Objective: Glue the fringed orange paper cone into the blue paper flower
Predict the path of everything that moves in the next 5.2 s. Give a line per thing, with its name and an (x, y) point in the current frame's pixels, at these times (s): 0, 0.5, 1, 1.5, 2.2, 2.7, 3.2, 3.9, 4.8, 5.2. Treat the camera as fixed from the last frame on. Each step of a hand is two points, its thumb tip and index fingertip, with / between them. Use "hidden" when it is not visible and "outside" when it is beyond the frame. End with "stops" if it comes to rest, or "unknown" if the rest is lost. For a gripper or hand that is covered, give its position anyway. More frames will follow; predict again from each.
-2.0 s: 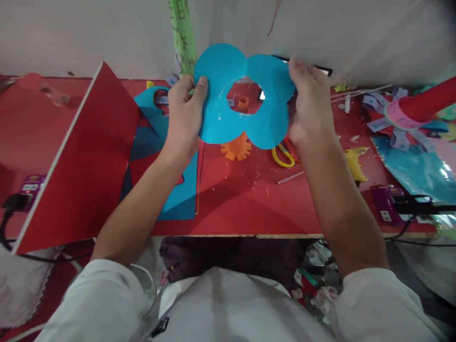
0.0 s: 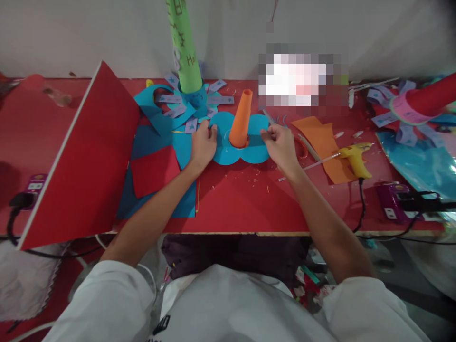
blue paper flower: (239, 140) (237, 143) (238, 144) (238, 146) (239, 146) (236, 152) stops
fringed orange paper cone: (242, 120) (242, 120) (242, 120) (242, 120) (243, 120) (242, 127) (238, 128) stops
flat wooden stick: (309, 147) (309, 147) (309, 147) (309, 147) (309, 147) (309, 147) (309, 145) (309, 144) (259, 129) (256, 136)
left hand: (218, 121)/(208, 134) (216, 129)/(214, 132) (221, 130)/(215, 129) (230, 145)/(233, 134) (245, 134)/(243, 116) (242, 142)/(240, 119) (218, 129)/(229, 122) (210, 118)/(224, 118) (260, 109)/(246, 116) (261, 109)/(247, 119)
right hand: (258, 129)/(270, 140) (257, 135)/(264, 141) (259, 139)/(262, 137) (251, 152)/(248, 147) (241, 127)/(240, 102) (239, 135)/(240, 119) (307, 123)/(294, 118) (313, 148)/(308, 145) (250, 131)/(253, 139) (244, 139)/(250, 147)

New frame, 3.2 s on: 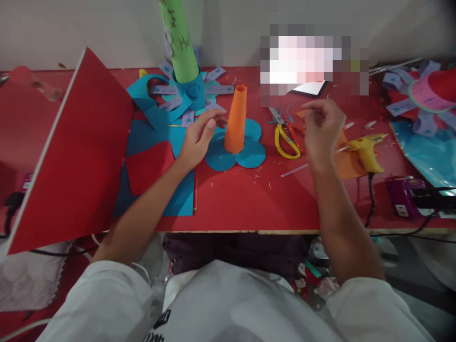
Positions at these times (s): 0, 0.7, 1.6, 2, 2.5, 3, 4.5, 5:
fringed orange paper cone: (237, 121) (237, 121) (232, 119) (234, 120) (233, 119) (236, 117) (233, 110) (235, 112)
flat wooden stick: (314, 138) (313, 136) (260, 121) (256, 129) (264, 128) (270, 130) (284, 115) (278, 121)
left hand: (214, 121)/(227, 114) (205, 109)/(220, 109) (259, 96)/(244, 106) (261, 97)/(246, 109) (261, 100)/(247, 107) (271, 87)/(255, 92) (267, 79)/(248, 98) (241, 67)/(240, 89)
right hand: (312, 114)/(298, 107) (318, 141)/(313, 137) (250, 124)/(253, 132) (243, 133)/(249, 140) (256, 129)/(259, 135) (262, 129)/(266, 133) (280, 110)/(275, 116) (269, 119)/(272, 126)

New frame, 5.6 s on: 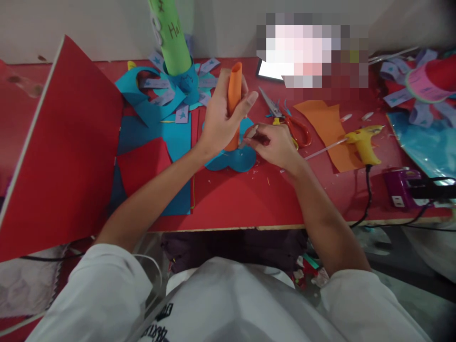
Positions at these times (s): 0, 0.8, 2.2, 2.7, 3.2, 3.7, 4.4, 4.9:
blue paper flower: (230, 146) (228, 147) (226, 143) (225, 144) (226, 141) (225, 136) (226, 139) (225, 140)
fringed orange paper cone: (233, 107) (238, 112) (229, 101) (229, 102) (233, 105) (221, 75) (227, 98) (227, 98)
flat wooden stick: (250, 135) (257, 131) (246, 130) (246, 131) (278, 109) (290, 103) (245, 123) (247, 122)
left hand: (254, 95)/(247, 92) (259, 104)/(259, 105) (254, 91)/(250, 99) (247, 82)/(251, 86) (254, 116)/(250, 106) (237, 92)/(253, 77) (246, 93)/(233, 97) (246, 93)/(233, 96)
right hand: (241, 139)/(245, 144) (246, 135)/(252, 140) (235, 133)/(242, 138) (234, 135)/(242, 140) (274, 104)/(268, 117) (289, 97)/(281, 111) (235, 123)/(242, 131) (237, 123)/(244, 133)

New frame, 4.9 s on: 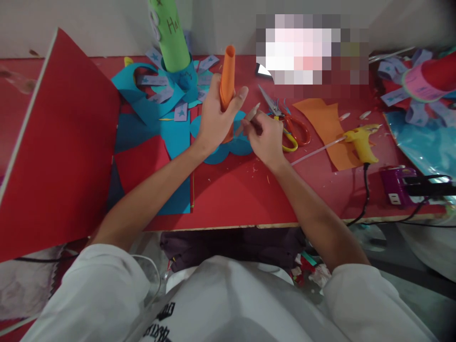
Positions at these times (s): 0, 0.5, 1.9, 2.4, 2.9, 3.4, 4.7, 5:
fringed orange paper cone: (227, 95) (235, 98) (229, 97) (229, 97) (230, 99) (231, 102) (234, 99) (236, 107)
flat wooden stick: (247, 120) (261, 114) (248, 124) (253, 119) (258, 117) (298, 97) (250, 123) (282, 104)
left hand: (246, 89)/(232, 93) (250, 113)/(246, 98) (245, 99)/(233, 106) (246, 100)/(233, 107) unknown
right hand: (237, 120)/(244, 131) (254, 111)/(253, 122) (237, 126)/(245, 135) (241, 120)/(248, 132) (252, 114)/(252, 126) (301, 86)/(288, 106) (243, 121)/(249, 130) (279, 97)/(272, 114)

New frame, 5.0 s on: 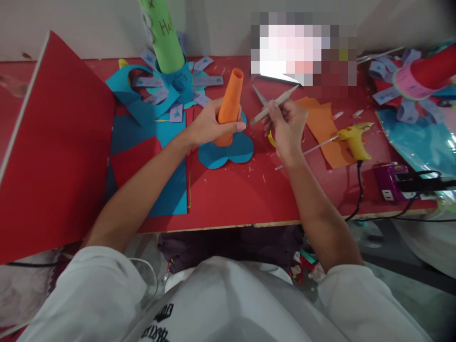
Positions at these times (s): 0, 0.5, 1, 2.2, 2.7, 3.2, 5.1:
blue paper flower: (224, 141) (213, 124) (209, 103) (217, 126) (222, 142) (220, 142) (225, 139)
fringed orange paper cone: (229, 108) (177, 65) (166, 68) (184, 70) (227, 103) (224, 103) (216, 89)
flat wooden stick: (274, 105) (285, 100) (259, 112) (292, 102) (250, 126) (238, 136) hidden
left hand: (249, 130)/(235, 118) (196, 52)/(190, 65) (159, 29)/(169, 58) (200, 47)/(196, 70) (246, 112)/(233, 106) (240, 116)/(234, 112) (234, 95)/(225, 96)
right hand: (271, 98)/(265, 114) (287, 93)/(273, 108) (249, 109)/(252, 116) (327, 70)/(286, 105) (239, 122)/(244, 135) (227, 137)/(232, 146) unknown

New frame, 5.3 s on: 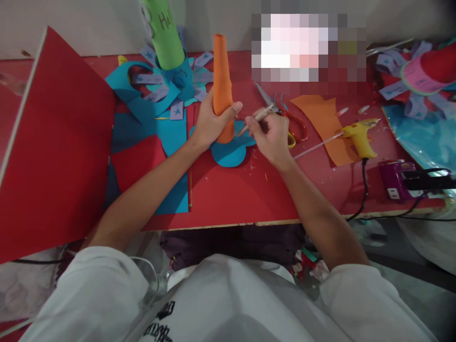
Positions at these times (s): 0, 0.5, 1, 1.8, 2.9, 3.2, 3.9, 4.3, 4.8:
blue paper flower: (225, 138) (224, 138) (226, 126) (221, 137) (218, 131) (220, 128) stops
fringed orange paper cone: (222, 91) (231, 98) (224, 64) (220, 95) (216, 90) (216, 80) (222, 86) stops
flat wooden stick: (256, 120) (254, 122) (290, 100) (244, 123) (257, 115) (258, 118) (255, 118) (255, 118) hidden
left hand: (240, 102)/(230, 102) (243, 125)/(236, 110) (248, 103)/(230, 89) (242, 106)/(228, 98) (229, 122)/(229, 99) (233, 117)/(228, 99) (248, 157)/(236, 134) (235, 139)/(230, 142) (210, 127)/(210, 130)
right hand: (243, 117)/(247, 130) (242, 119)/(247, 132) (300, 82)/(275, 107) (231, 120)/(237, 128) (255, 117)/(249, 116) (261, 116)/(252, 111) (226, 131)/(244, 150) (222, 134)/(237, 151) (221, 124)/(227, 99)

